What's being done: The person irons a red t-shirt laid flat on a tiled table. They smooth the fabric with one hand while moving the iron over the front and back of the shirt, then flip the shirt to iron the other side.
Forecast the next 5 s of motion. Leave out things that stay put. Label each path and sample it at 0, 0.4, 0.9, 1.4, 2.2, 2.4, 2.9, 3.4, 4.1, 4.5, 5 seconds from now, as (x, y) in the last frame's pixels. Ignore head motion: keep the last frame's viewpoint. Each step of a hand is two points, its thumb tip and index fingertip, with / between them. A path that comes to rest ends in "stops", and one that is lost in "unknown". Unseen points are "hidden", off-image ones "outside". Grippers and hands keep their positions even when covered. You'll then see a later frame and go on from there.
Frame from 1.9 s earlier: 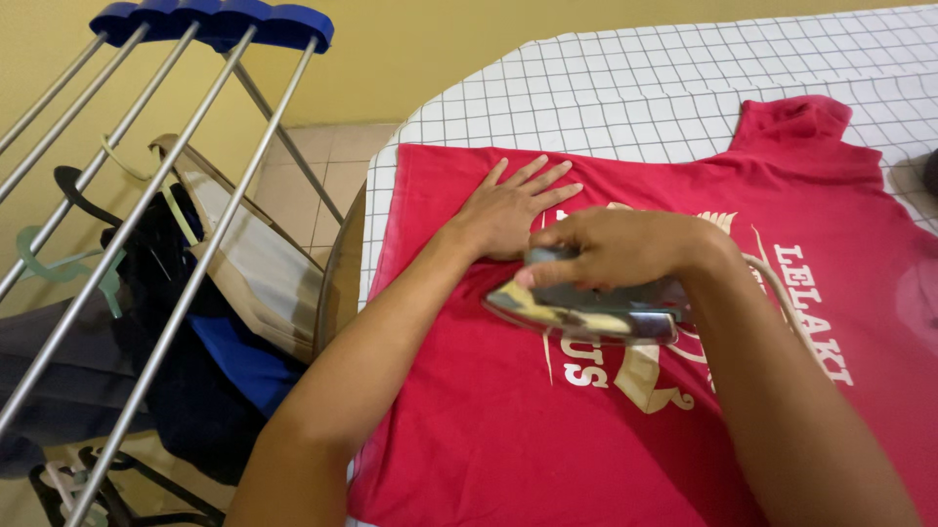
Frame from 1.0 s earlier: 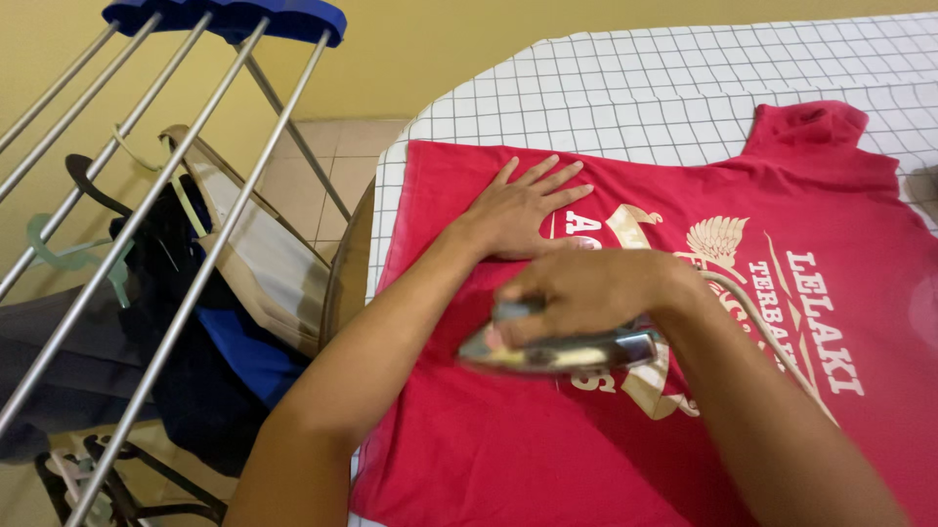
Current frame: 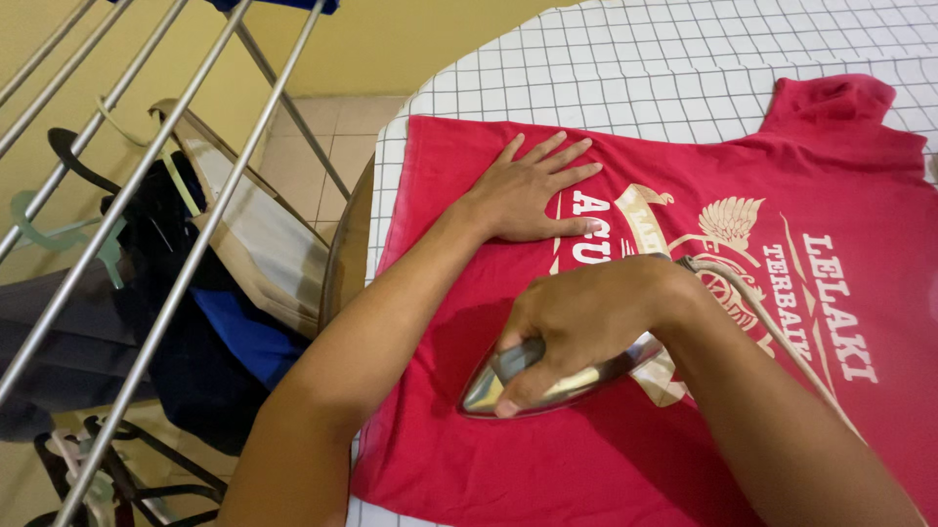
grey and chrome clothes iron: (569, 359) (551, 344) (550, 355) (551, 363) (581, 332) (585, 341) (616, 370) (660, 378) (678, 346) (683, 373) (684, 364)
right hand: (508, 418)/(552, 395) (466, 362)/(520, 362) (468, 391)/(511, 362) (471, 384)/(490, 387) (501, 334)/(538, 334) (508, 355)/(533, 353) (551, 441)/(581, 398) (604, 414)/(634, 385) (597, 356)/(648, 322) (595, 401)/(649, 370) (585, 394)/(651, 359)

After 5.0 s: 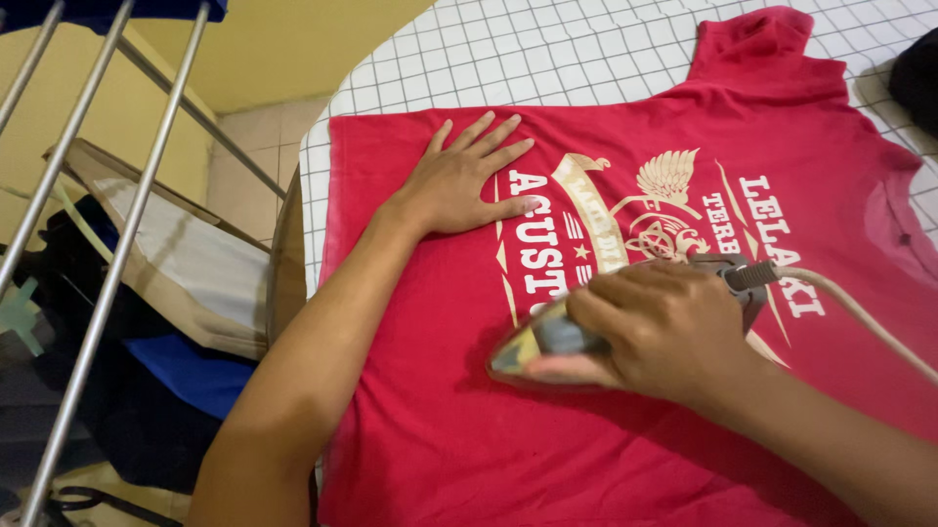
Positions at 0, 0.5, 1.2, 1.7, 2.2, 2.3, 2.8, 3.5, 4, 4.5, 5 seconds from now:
grey and chrome clothes iron: (623, 325) (629, 322) (683, 357) (703, 358) (681, 393) (678, 395) (681, 393) (756, 327) (758, 348) (751, 327) (782, 358)
left hand: (536, 214)/(527, 139) (534, 213)/(527, 138) (529, 208)/(523, 139) (529, 210)/(524, 140) (525, 201)/(518, 136) (512, 208)/(511, 145) (554, 163)/(516, 120) (564, 170)/(527, 128) (571, 168)/(557, 112) (634, 217)/(623, 150) (632, 217)/(622, 152)
right hand: (532, 372)/(593, 325) (530, 346)/(598, 320) (593, 419)/(650, 364) (596, 402)/(661, 360) (565, 445)/(638, 406) (559, 449)/(626, 410) (558, 451)/(630, 410) (649, 327)/(704, 304) (669, 380)/(690, 336) (658, 340)/(707, 311) (720, 423)/(711, 384)

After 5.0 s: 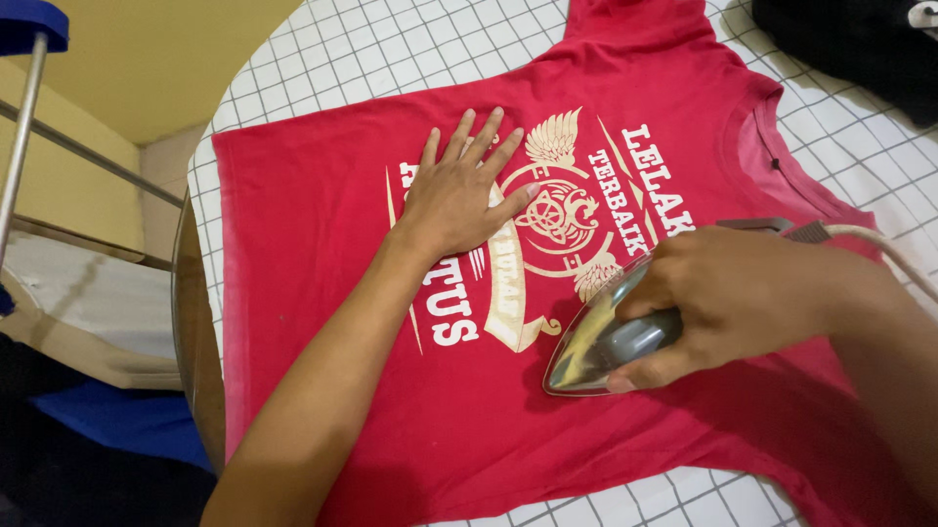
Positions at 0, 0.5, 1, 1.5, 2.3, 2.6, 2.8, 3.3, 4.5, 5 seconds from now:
grey and chrome clothes iron: (674, 315) (647, 296) (665, 325) (703, 331) (731, 317) (744, 306) (745, 317) (747, 303) (766, 283) (779, 293)
left hand: (535, 195)/(516, 130) (536, 195)/(519, 131) (535, 195)/(518, 132) (537, 193)/(520, 136) (569, 221)/(571, 170) stops
right hand: (622, 389)/(621, 349) (570, 330)/(593, 298) (609, 403)/(615, 357) (641, 393)/(663, 326) (656, 352)/(710, 302) (666, 330)/(729, 293) (675, 371)/(733, 317) (670, 333)/(732, 298) (689, 300)/(764, 268) (719, 340)/(771, 289)

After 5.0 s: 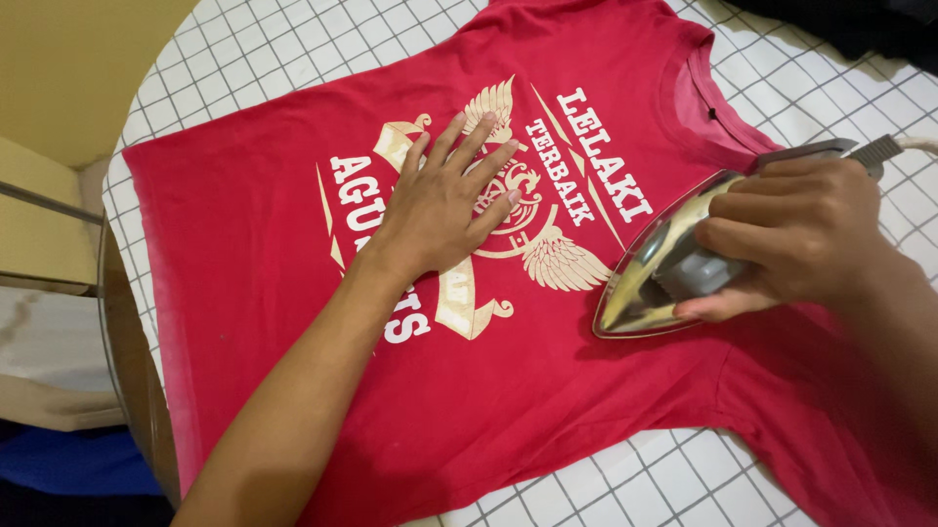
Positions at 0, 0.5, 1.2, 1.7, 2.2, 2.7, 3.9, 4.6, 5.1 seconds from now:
grey and chrome clothes iron: (725, 246) (735, 244) (753, 241) (891, 218) outside outside outside outside outside
right hand: (673, 300)/(718, 243) (687, 285)/(723, 237) (675, 274)/(731, 234) (875, 212)/(832, 169) outside (880, 80)/(854, 70) outside outside outside

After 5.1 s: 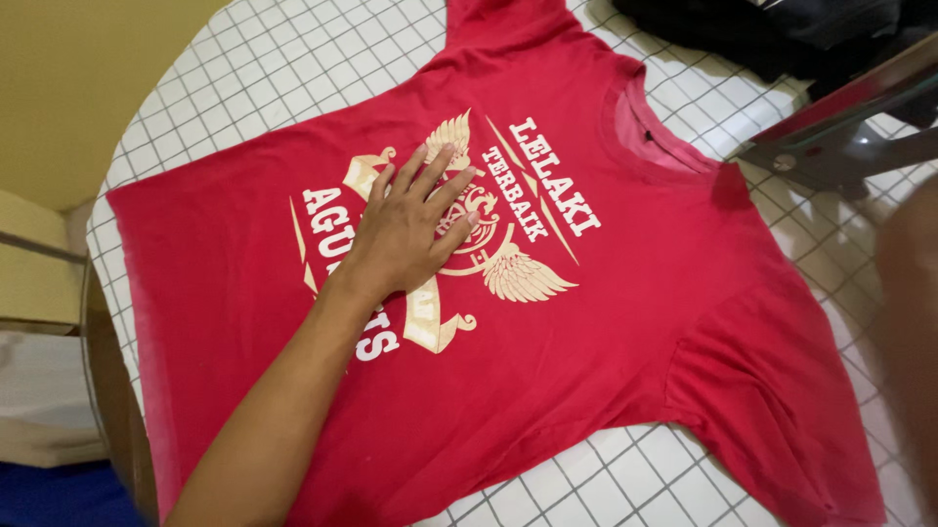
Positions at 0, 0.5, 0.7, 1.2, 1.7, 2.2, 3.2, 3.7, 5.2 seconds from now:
red printed t-shirt: (437, 240) (437, 240) (437, 240) (437, 240) (437, 240) (437, 235) (436, 236) (435, 219) (428, 101)
left hand: (474, 220)/(469, 170) (474, 218)/(469, 170) (470, 215)/(466, 167) (458, 247)/(458, 199) outside/(374, 526) outside/(333, 518) (379, 409)/(368, 311) (340, 413)/(352, 384) (146, 15)/outside
right hand: outside/(928, 136) (815, 196)/(868, 157) (645, 276)/(636, 205) (621, 375)/(598, 302) (788, 472)/(761, 429) (807, 420)/(795, 374) (691, 377)/(682, 284) (712, 339)/(667, 292) outside

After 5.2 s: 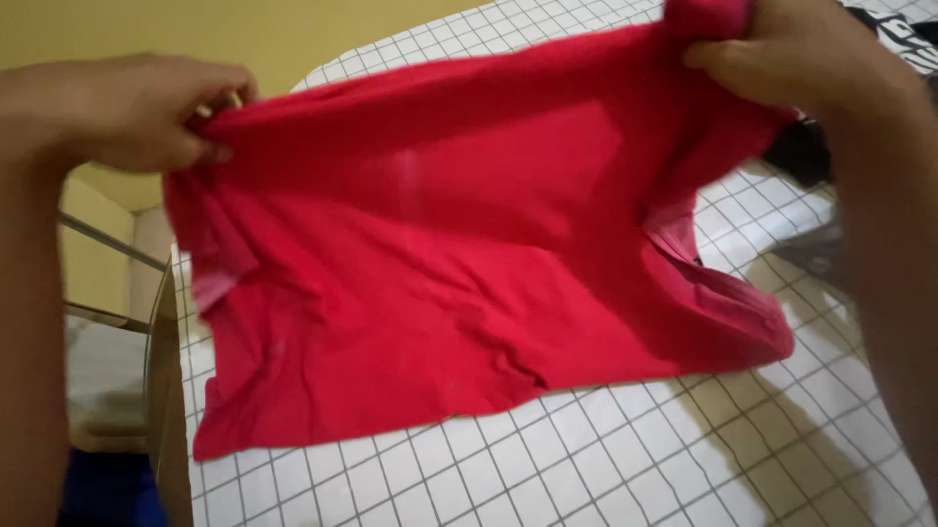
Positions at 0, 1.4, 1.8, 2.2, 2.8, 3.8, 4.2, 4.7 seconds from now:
red printed t-shirt: (476, 242) (452, 312) (446, 335) (441, 331) (429, 265) (438, 283) (472, 331) (505, 355)
left hand: (227, 156)/(252, 126) (214, 225)/(175, 193) (405, 436)/(372, 403) (344, 507)/(351, 468) (316, 271)/(319, 253) (263, 321)/(269, 299) (277, 426)/(309, 374) (267, 478)/(324, 430)
right hand: (706, 65)/(708, 32) (630, 115)/(658, 47) (576, 322)/(590, 261) (710, 454)/(711, 394) (602, 254)/(621, 195) (718, 251)/(673, 238) (789, 471)/(724, 378) outside/(767, 517)

